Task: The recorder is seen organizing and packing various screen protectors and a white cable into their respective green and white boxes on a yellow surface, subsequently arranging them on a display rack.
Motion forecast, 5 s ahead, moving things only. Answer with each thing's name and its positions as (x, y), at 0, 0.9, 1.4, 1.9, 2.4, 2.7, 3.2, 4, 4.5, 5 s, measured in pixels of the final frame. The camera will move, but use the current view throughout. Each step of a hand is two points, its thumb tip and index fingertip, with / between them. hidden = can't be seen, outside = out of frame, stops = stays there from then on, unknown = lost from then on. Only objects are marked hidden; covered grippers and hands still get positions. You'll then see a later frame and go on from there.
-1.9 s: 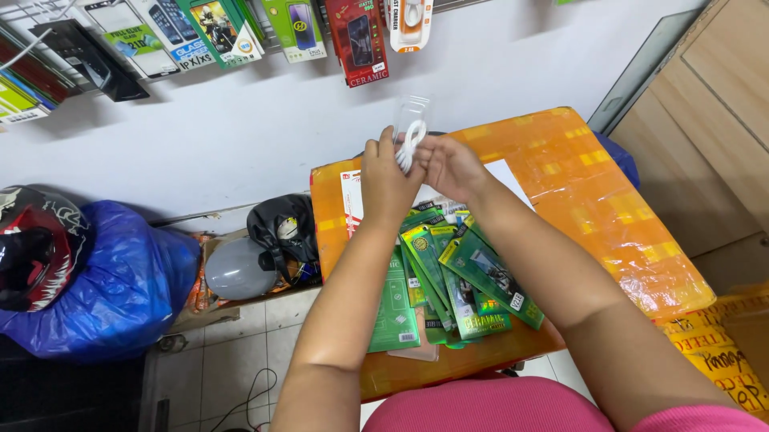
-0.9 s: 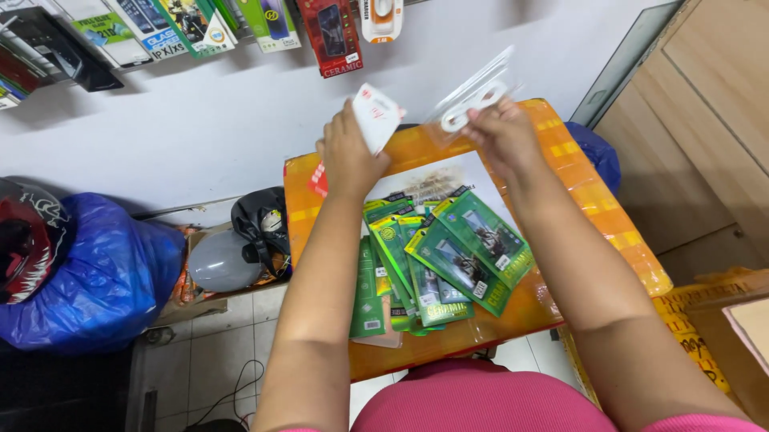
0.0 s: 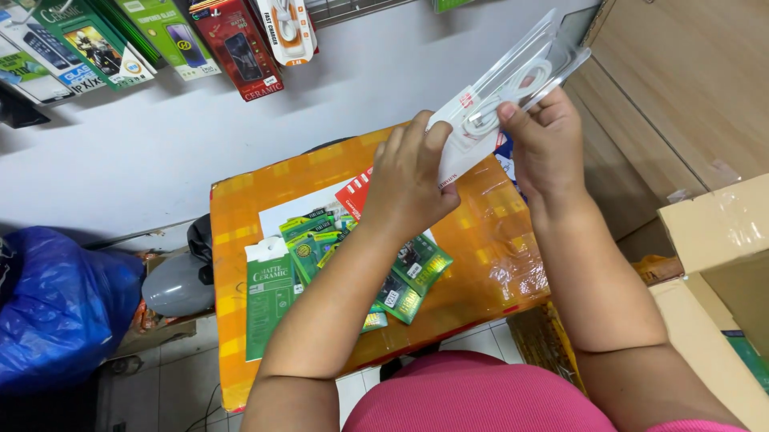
white cable in clear blister: (514, 86) (532, 89) (535, 100) (509, 117) (450, 156) (403, 180) (284, 238) (342, 246) (340, 208) (344, 134)
white and red cable backing card: (433, 150) (500, 161) (500, 173) (514, 167) (471, 163) (416, 168) (250, 217) (310, 232) (291, 185) (278, 93)
left hand: (447, 183)/(446, 122) (502, 193)/(500, 126) (502, 204)/(497, 138) (509, 198)/(509, 137) (476, 189)/(457, 133) (432, 190)/(385, 117) (290, 195)/(221, 167) (318, 251)/(314, 228) (309, 210)/(311, 187) (305, 123)/(311, 101)
right hand: (507, 105)/(515, 85) (545, 105)/(601, 34) (545, 122)/(616, 51) (526, 134)/(578, 59) (465, 183)/(484, 115) (419, 179)/(405, 153) (299, 230)/(301, 152) (339, 270)/(345, 215) (318, 232)/(314, 188) (298, 154)/(306, 99)

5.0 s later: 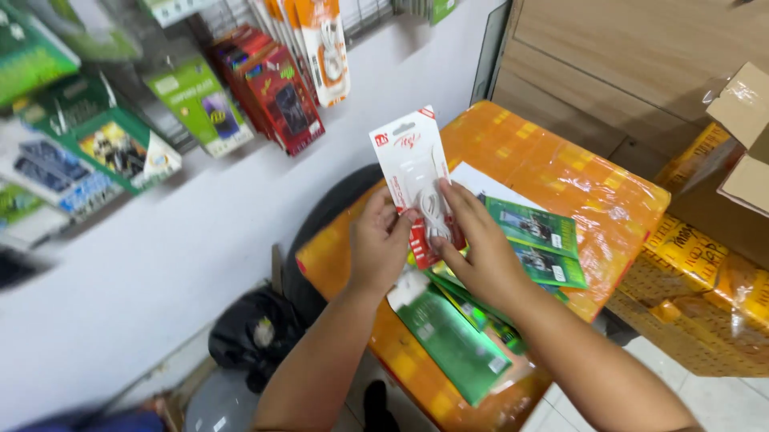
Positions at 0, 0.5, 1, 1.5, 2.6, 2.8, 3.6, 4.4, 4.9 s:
white cable in clear blister: (428, 206) (380, 108) (378, 100) (369, 116) stops
white and red cable backing card: (418, 187) (367, 95) (367, 82) (366, 144) stops
green Matte Ceramic box: (449, 338) (449, 338) (449, 338) (449, 338) (449, 338) (449, 338) (474, 340) (464, 347) (447, 320)
stack of green screen protector packs: (517, 258) (517, 258) (517, 258) (517, 258) (519, 302) (520, 298) (520, 283) stops
left hand: (414, 209)/(411, 185) (370, 113)/(365, 90) (371, 130)/(363, 109) (404, 236)/(411, 218) (491, 344)/(487, 310) (508, 369)/(489, 312) (451, 331)/(454, 307) (439, 332)/(455, 306) (427, 304)/(432, 290)
right hand: (439, 241)/(443, 183) (378, 137)/(390, 90) (376, 127)/(388, 81) (516, 211)/(519, 194) (534, 310)/(561, 290) (545, 325)/(562, 285) (469, 383)/(478, 336) (435, 393)/(470, 317) (419, 386)/(483, 308)

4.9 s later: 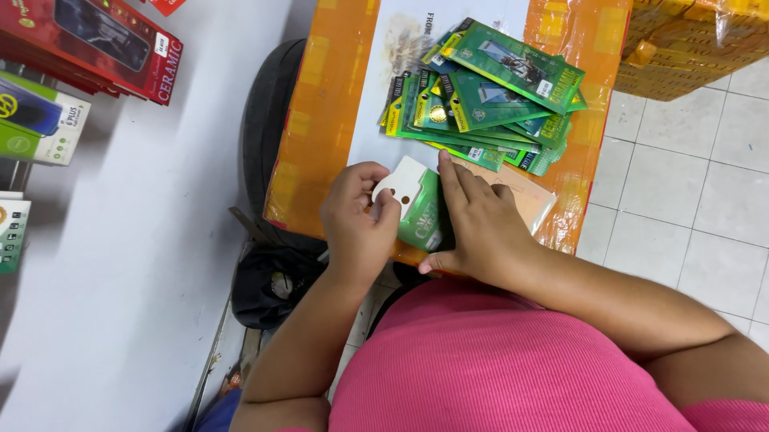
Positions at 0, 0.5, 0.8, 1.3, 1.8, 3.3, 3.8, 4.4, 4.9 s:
green Matte Ceramic box: (428, 214) (435, 200) (429, 205) (422, 218) (453, 218) (367, 239) (349, 240) (375, 244) (385, 267)
stack of green screen protector packs: (487, 98) (487, 98) (487, 98) (487, 98) (487, 98) (487, 98) (467, 53) (466, 66) (466, 66)
left hand: (387, 191)/(384, 172) (367, 199)/(341, 150) (352, 214)/(350, 177) (359, 223)/(356, 190) (395, 225)/(401, 193) (315, 203)/(358, 161) (283, 202)/(341, 162) (331, 323)/(387, 206) (363, 289)/(407, 244)
right hand: (422, 274)/(449, 157) (423, 245)/(400, 151) (406, 256)/(380, 154) (398, 268)/(363, 170) (441, 280)/(404, 173) (474, 178)/(494, 122) (487, 83)/(468, 26) (406, 226)/(390, 152) (475, 210)/(437, 140)

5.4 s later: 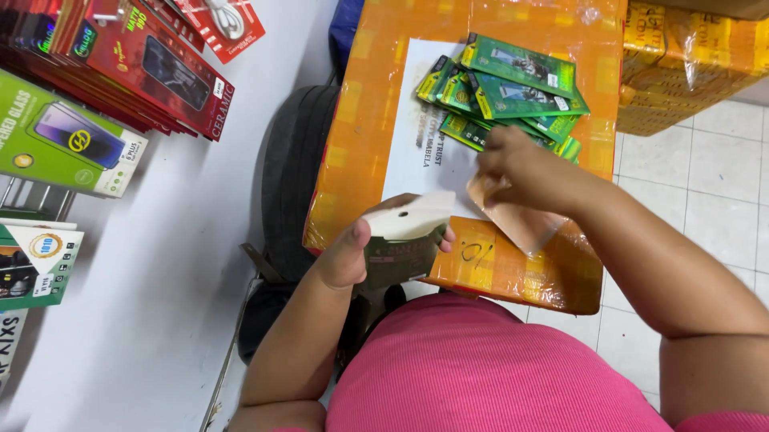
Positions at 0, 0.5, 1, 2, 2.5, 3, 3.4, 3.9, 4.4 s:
green Matte Ceramic box: (404, 246) (423, 248) (423, 227) (462, 260) (469, 257) (469, 259) (467, 257) (467, 265) (475, 262)
peach screen protector sheet: (517, 214) (515, 124) (457, 152) hidden hidden hidden hidden hidden hidden
left hand: (357, 224)/(438, 207) (404, 186)/(461, 185) (379, 169)/(444, 162) (463, 257)/(498, 234) (477, 262)/(507, 247) (477, 262)/(509, 235) (481, 263)/(504, 239) (479, 263)/(507, 242) (489, 265)/(511, 244)
right hand: (488, 207)/(486, 184) (496, 98)/(576, 92) (434, 188)/(437, 158) (485, 232)/(459, 201) (487, 188)/(495, 182) (496, 189)/(499, 179) (495, 187)/(487, 179) (496, 210)/(490, 196) (506, 194)/(502, 182)

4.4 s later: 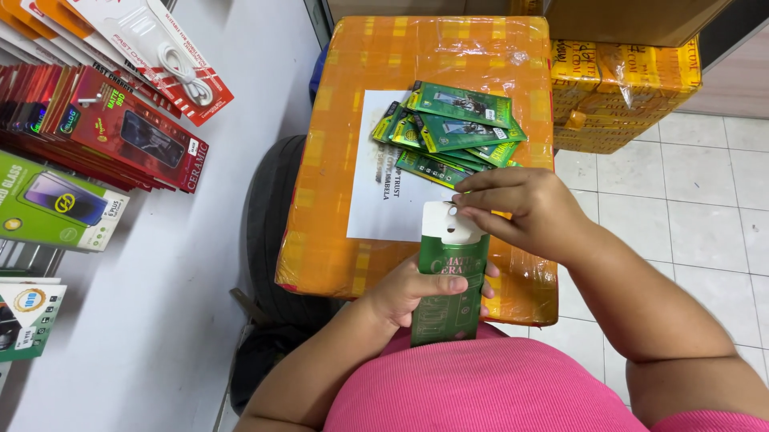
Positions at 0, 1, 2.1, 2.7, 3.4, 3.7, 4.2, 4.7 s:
green Matte Ceramic box: (449, 278) (448, 285) (442, 286) (433, 278) (359, 232) (408, 212) (408, 202) (422, 193)
stack of green screen protector packs: (449, 132) (449, 132) (449, 132) (449, 132) (449, 132) (459, 129) (454, 138) (451, 156)
left hand: (462, 280)/(484, 258) (461, 287)/(482, 246) (455, 288)/(480, 252) (444, 282)/(468, 251) (330, 187)/(363, 177) (385, 201)/(381, 186) (387, 187)/(386, 174) (403, 181)/(404, 164)
right hand: (470, 213)/(464, 202) (465, 243)/(463, 231) (456, 239)/(460, 232) (443, 238)/(444, 230) (448, 170)/(447, 105) (481, 146)/(476, 81) (473, 160)/(477, 109) (464, 173)/(461, 150)

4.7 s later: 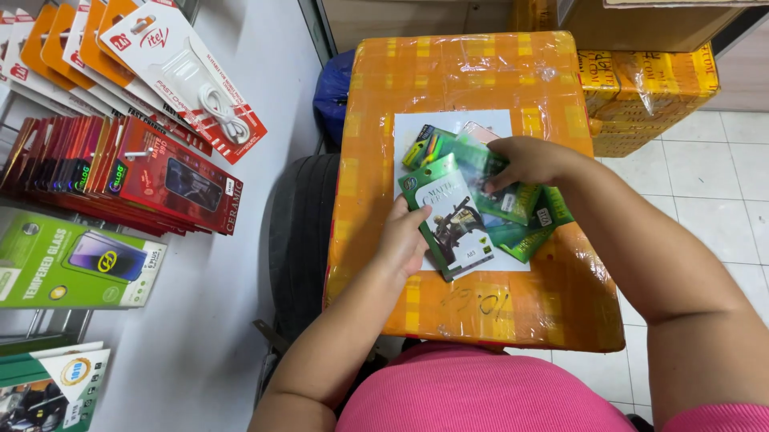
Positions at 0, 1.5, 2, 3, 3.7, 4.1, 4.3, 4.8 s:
green Matte Ceramic box: (448, 218) (479, 190) (506, 212) (454, 229) (411, 238) (421, 213) (428, 189) (120, 222)
stack of green screen protector packs: (490, 190) (518, 151) (533, 173) (480, 203) (421, 221) (406, 197) (408, 169) outside
left hand: (429, 208)/(428, 190) (493, 191)/(426, 156) (508, 214)/(448, 150) (450, 227)/(426, 205) (411, 244)/(375, 209) (423, 233)/(375, 181) (419, 232)/(374, 178) (199, 324)/(168, 275)
right hand: (491, 197)/(485, 171) (519, 177)/(520, 131) (570, 152)/(522, 140) (506, 186)/(485, 174) (495, 203)/(475, 187) (416, 238)/(444, 175) (420, 212)/(440, 167) (147, 282)/(91, 161)

